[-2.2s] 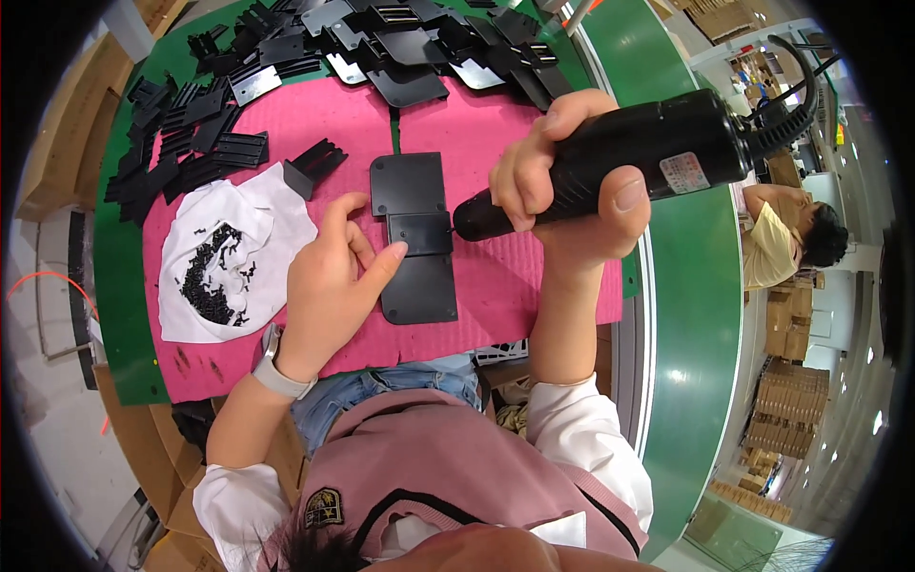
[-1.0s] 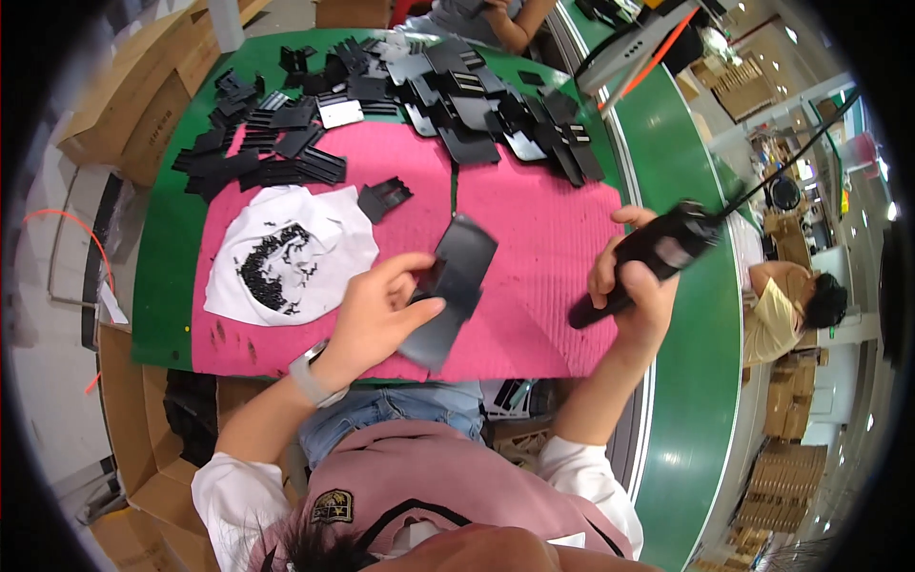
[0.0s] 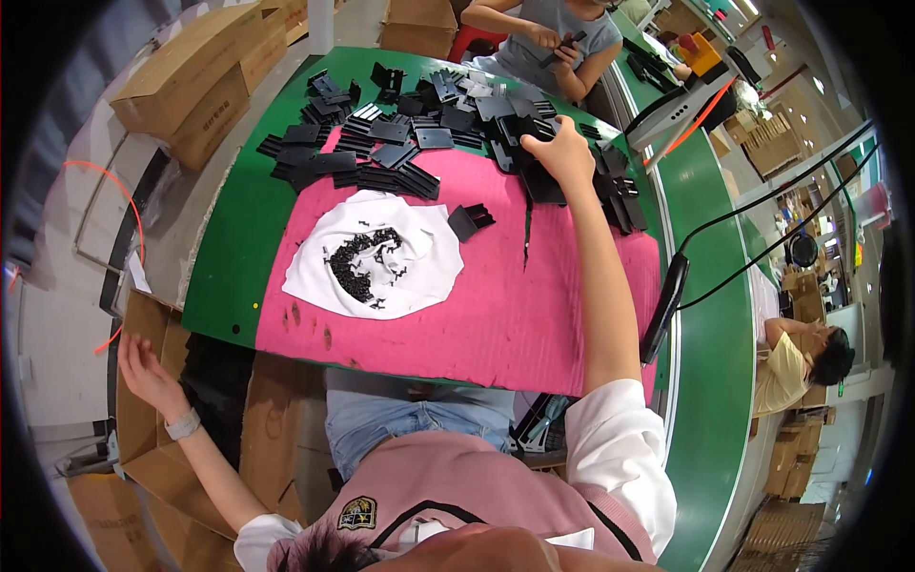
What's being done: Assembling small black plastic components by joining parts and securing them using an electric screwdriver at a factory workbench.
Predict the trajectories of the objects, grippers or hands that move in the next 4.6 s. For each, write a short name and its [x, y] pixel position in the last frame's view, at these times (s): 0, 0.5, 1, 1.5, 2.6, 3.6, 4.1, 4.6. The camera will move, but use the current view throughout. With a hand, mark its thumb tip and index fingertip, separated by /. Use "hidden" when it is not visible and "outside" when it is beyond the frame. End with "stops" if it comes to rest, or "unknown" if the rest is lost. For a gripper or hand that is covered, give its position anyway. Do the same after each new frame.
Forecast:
black electric screwdriver: [663, 307] [663, 307] [663, 307] [663, 307] [663, 307] [662, 288] [703, 256] [678, 273]
black plastic base plate: [539, 164] [397, 196] [387, 199] [410, 224] [530, 290] stops
small black plastic cover: hidden hidden [447, 153] [421, 214] [539, 282] stops
small black screws: hidden hidden hidden hidden [379, 244] [414, 220] [531, 269] [527, 285]
left hand: [133, 345]/[130, 334] [379, 177]/[389, 160] [363, 179]/[378, 167] [390, 199]/[405, 191] [375, 249]/[374, 235] [413, 222]/[401, 234] [525, 265]/[528, 267] [519, 282]/[528, 280]
right hand: [525, 138]/[561, 119] [431, 213]/[440, 160] [444, 159]/[442, 147] [445, 224]/[450, 210] [545, 304]/[550, 290] [652, 270]/[660, 268] [737, 270]/[716, 195] [711, 300]/[694, 236]

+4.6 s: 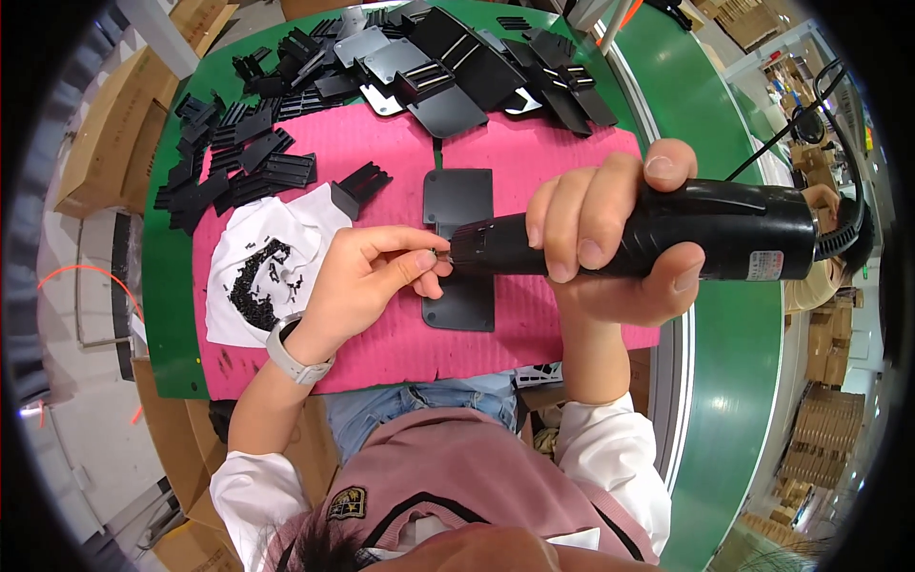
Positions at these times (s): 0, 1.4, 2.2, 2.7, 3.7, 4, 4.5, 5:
black electric screwdriver: [636, 232] [613, 187] [628, 221] [600, 197] [558, 152] [612, 183] [638, 215] [638, 215]
black plastic base plate: [457, 249] [456, 251] [455, 250] [455, 250] [461, 260] [455, 250] [437, 287] [322, 335]
small black plastic cover: [463, 237] [467, 246] [458, 243] [458, 243] [460, 246] [464, 241] [433, 285] [344, 361]
left hand: [425, 256]/[441, 246] [436, 264]/[445, 253] [439, 264]/[445, 257] [436, 258]/[435, 226] [438, 252]/[428, 234] [445, 257]/[420, 208] [405, 313]/[401, 284] [296, 330]/[310, 288]
right hand: [714, 274]/[661, 145] [518, 209]/[540, 164] [705, 220]/[667, 150] [655, 185]/[621, 121] [427, 207]/[456, 165] [502, 221]/[528, 126] [529, 283]/[538, 196] [358, 356]/[383, 340]

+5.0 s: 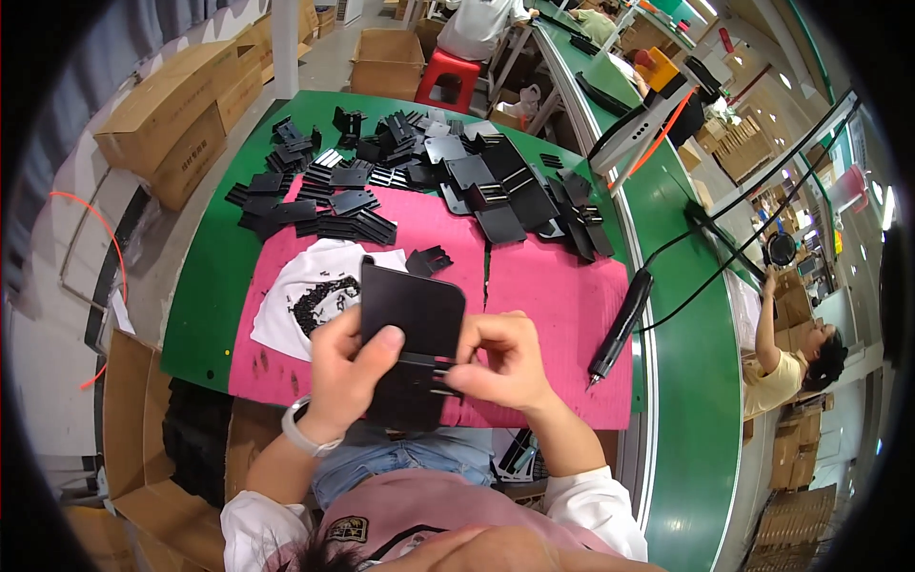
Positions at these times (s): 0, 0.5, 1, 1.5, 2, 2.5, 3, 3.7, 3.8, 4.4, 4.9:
black plastic base plate: [409, 350] [125, 375] hidden hidden hidden hidden hidden hidden hidden hidden hidden
black plastic base plate: [490, 202] [490, 202] [490, 196] [383, 268] [363, 257] [364, 259] [370, 265] [389, 290] [391, 293] [502, 324] [496, 323]
small black plastic cover: hidden hidden hidden hidden hidden [418, 199] [425, 186] [394, 286] [398, 291] [507, 317] [504, 319]
left hand: [399, 337]/[405, 314] [109, 377]/[118, 364] [134, 377]/[137, 372] [373, 284]/[371, 242] [337, 234]/[345, 212] [341, 245]/[345, 226] [347, 248]/[353, 231] [379, 274]/[384, 246] [380, 279]/[387, 251] [317, 301]/[309, 288] [308, 276]/[298, 276]
right hand: [441, 368]/[458, 363] [504, 262]/[503, 260] [476, 211]/[509, 180] [398, 317]/[427, 250] [425, 185]/[405, 151] [440, 197]/[437, 180] [429, 219]/[434, 199] [416, 312]/[411, 284] [418, 315]/[413, 287] [516, 339]/[520, 317] [629, 317]/[655, 306]

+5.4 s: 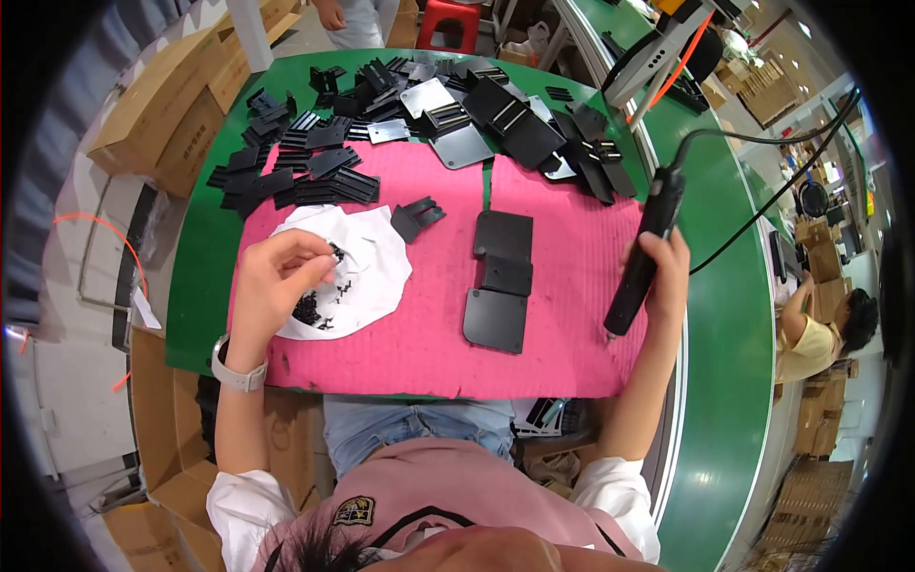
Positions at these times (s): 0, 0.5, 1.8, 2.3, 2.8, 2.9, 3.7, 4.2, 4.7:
black electric screwdriver: [643, 253] [661, 246] [654, 239] [644, 229] [643, 223] [644, 226] [639, 234] [651, 248] [658, 272]
small black screws: [336, 256] [490, 255] hidden hidden hidden hidden hidden hidden [504, 288]
left hand: [326, 259]/[329, 256] [478, 255]/[488, 249] [463, 259]/[464, 243] [477, 265]/[475, 243] [486, 262]/[497, 257] [483, 264]/[493, 262] [475, 264]/[489, 263] [482, 271]/[492, 263] [497, 288]/[494, 290]
right hand: [645, 236]/[643, 213] [738, 270]/[698, 175] [691, 254]/[667, 195] [634, 233]/[618, 186] [609, 216]/[602, 186] [609, 228]/[606, 198] [566, 248]/[580, 216] [632, 266]/[624, 215] [732, 295]/[704, 240]

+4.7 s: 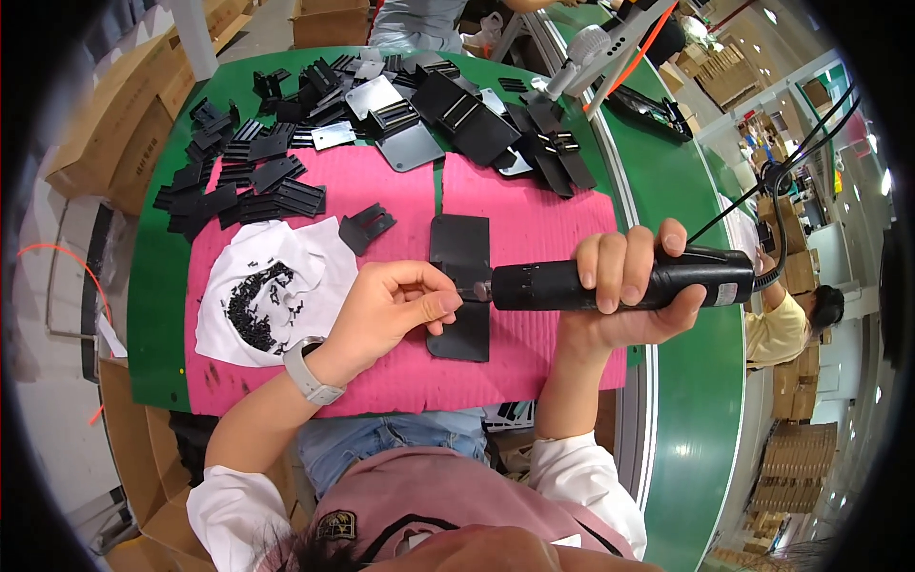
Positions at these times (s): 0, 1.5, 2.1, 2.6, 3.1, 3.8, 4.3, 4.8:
black electric screwdriver: [629, 282] [601, 252] [591, 232] [575, 207] [622, 252] [606, 257] stops
black plastic base plate: [459, 287] [459, 287] [459, 292] [457, 294] [456, 289] [364, 321] [140, 416] hidden
small black plastic cover: [469, 282] [469, 282] [464, 285] [461, 287] [463, 284] [397, 346] [131, 396] hidden
left hand: [456, 299]/[452, 301] [450, 291]/[451, 268] [442, 281]/[433, 266] [439, 284]/[430, 270] [443, 317]/[430, 260] [372, 357]/[309, 274] [111, 413]/[116, 392] [143, 462]/[140, 456]
right hand: [707, 299]/[677, 243] [674, 226]/[619, 182] [501, 256]/[510, 204] [483, 249]/[491, 204] [615, 242]/[632, 209] [394, 365]/[403, 331] [357, 224]/[366, 182] [391, 126]/[425, 86]

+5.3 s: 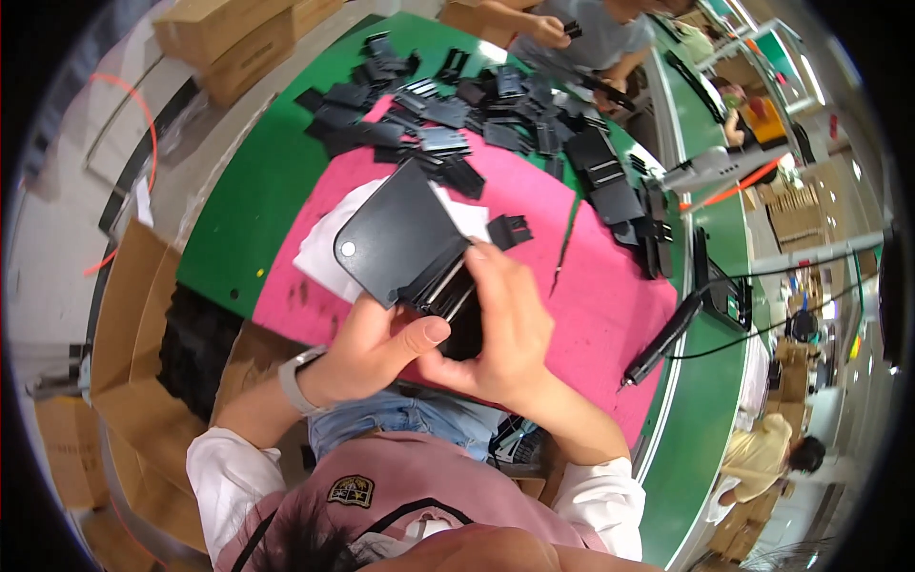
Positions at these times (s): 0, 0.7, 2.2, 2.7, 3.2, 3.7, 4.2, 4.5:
black electric screwdriver: [665, 337] [665, 337] [665, 337] [703, 328] [705, 343] [703, 328] [702, 312] [700, 305]
black plastic base plate: [423, 265] [441, 225] [548, 320] [548, 320] [548, 320] [544, 318] [531, 324] [528, 322]
small black plastic cover: hidden [532, 142] [556, 319] [556, 319] [556, 319] [548, 316] [538, 317] [536, 315]
small black screws: hidden hidden [396, 213] [512, 270] [565, 318] hidden hidden hidden
left hand: [429, 320]/[429, 251] [419, 208]/[436, 196] [393, 216]/[389, 210] [508, 274]/[504, 280] [561, 314]/[558, 314] [554, 297]/[543, 274] [541, 310]/[532, 294] [535, 312]/[529, 297]
right hand: [434, 324]/[482, 241] [536, 169]/[538, 156] [664, 335]/[690, 338] [704, 339]/[706, 287] [749, 372]/[743, 316] [734, 347]/[720, 291] [634, 312]/[644, 280] [637, 309]/[641, 276]

